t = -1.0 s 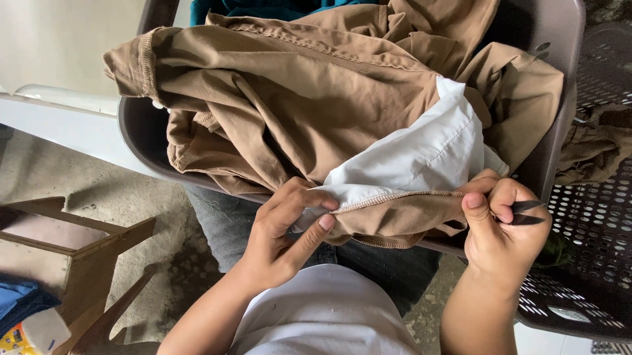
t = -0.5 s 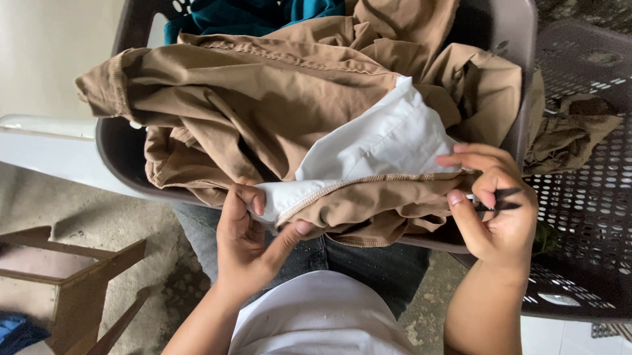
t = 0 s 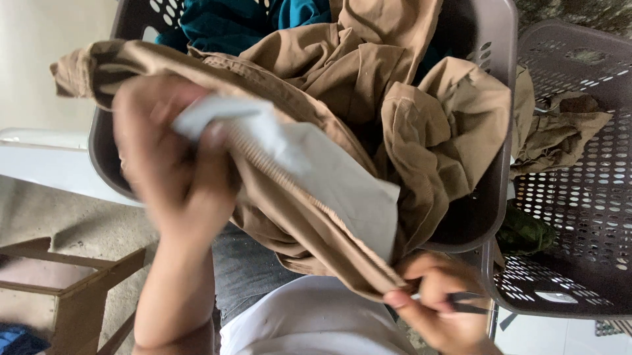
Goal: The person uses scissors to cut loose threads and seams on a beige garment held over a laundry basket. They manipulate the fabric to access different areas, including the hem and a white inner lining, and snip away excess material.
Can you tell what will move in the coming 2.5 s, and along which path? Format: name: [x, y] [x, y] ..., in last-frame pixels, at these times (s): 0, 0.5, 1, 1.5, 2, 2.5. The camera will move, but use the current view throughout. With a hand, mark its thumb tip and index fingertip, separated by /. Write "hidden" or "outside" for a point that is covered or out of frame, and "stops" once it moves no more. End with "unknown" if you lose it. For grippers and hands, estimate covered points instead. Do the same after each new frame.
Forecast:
small thread scissors: [457, 302] [413, 297] [415, 284] [425, 239] [389, 252] [375, 245]
left hand: [212, 120]/[187, 94] [257, 117]/[266, 71] [295, 178]/[266, 122] [310, 206]/[254, 131] [333, 224]/[259, 130] [334, 220]/[258, 132]
right hand: [390, 292]/[440, 311] [368, 274]/[398, 301] [372, 275]/[405, 293] [426, 251]/[408, 234] [390, 265]/[389, 243] [378, 253]/[372, 251]

